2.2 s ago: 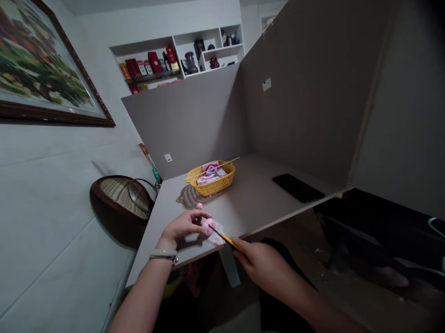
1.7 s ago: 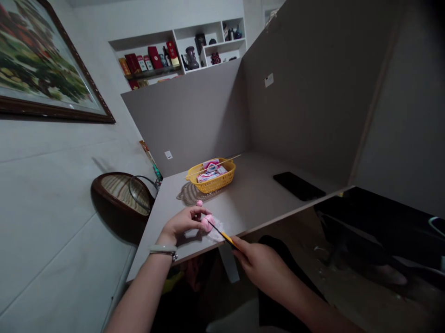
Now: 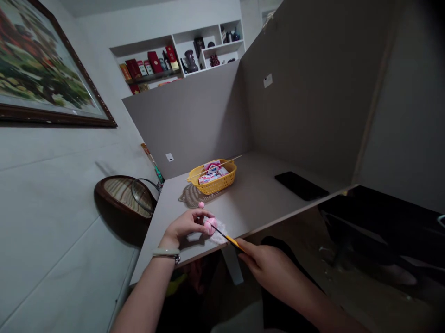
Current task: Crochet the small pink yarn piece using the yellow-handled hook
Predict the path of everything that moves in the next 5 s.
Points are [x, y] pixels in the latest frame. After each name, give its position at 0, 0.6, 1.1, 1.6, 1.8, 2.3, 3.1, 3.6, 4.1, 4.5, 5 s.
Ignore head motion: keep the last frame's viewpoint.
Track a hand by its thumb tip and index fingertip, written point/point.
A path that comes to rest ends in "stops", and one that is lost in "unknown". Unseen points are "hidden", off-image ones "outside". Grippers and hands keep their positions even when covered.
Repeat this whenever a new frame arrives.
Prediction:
yellow-handled crochet hook: [229, 239] [219, 232] [218, 230] [217, 231] [229, 239] stops
right hand: [239, 252]/[228, 243] [230, 243]/[222, 237] [230, 244]/[221, 235] [229, 244]/[220, 234] [239, 252]/[228, 243] [238, 251]/[227, 242] [237, 251]/[227, 242] [238, 252]/[227, 243] stops

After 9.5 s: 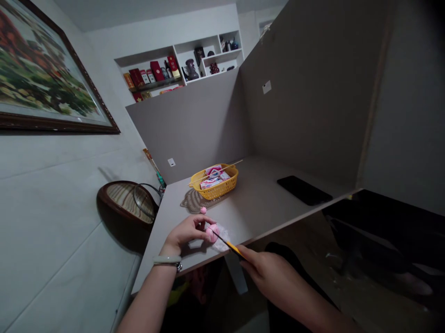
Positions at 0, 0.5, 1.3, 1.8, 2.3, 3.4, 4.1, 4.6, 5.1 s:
yellow-handled crochet hook: [229, 245] [231, 246] [222, 239] [227, 242] [228, 243] [227, 242] [227, 242] [230, 246] [232, 247]
right hand: [242, 260]/[231, 252] [242, 260]/[231, 251] [235, 253]/[227, 249] [238, 255]/[228, 249] [239, 257]/[229, 250] [237, 255]/[227, 248] [237, 255]/[227, 247] [241, 260]/[229, 250] [243, 262]/[230, 251]

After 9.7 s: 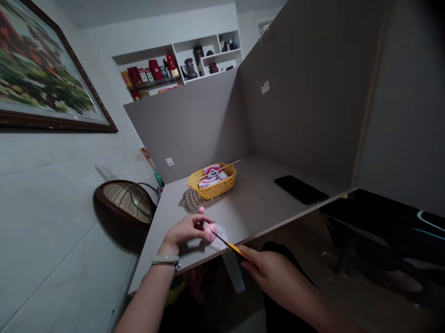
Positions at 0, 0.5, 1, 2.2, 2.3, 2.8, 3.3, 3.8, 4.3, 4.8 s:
yellow-handled crochet hook: [230, 246] [230, 245] [229, 243] [221, 240] [230, 246] [230, 247] [231, 247] [230, 247] [227, 243] [221, 240]
right hand: [241, 260]/[228, 250] [241, 260]/[230, 251] [240, 258]/[228, 248] [235, 256]/[225, 246] [240, 261]/[228, 250] [241, 261]/[228, 251] [242, 262]/[230, 251] [242, 263]/[230, 252] [237, 258]/[226, 248] [234, 254]/[224, 244]

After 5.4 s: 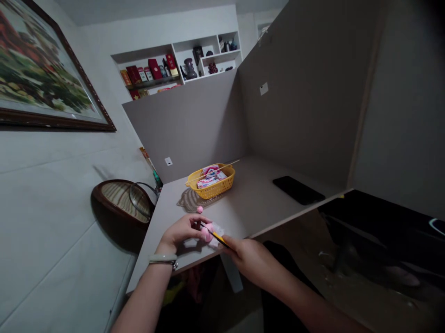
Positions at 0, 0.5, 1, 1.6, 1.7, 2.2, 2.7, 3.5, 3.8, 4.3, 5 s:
yellow-handled crochet hook: [216, 236] [218, 238] [223, 242] [228, 245] [223, 242] [219, 237] [217, 235] [228, 244] [222, 242] stops
right hand: [229, 251]/[221, 244] [231, 252]/[222, 246] [234, 256]/[223, 245] [238, 259]/[226, 248] [232, 253]/[223, 244] [231, 252]/[222, 243] [229, 250]/[221, 241] [238, 260]/[228, 248] [234, 257]/[225, 247] stops

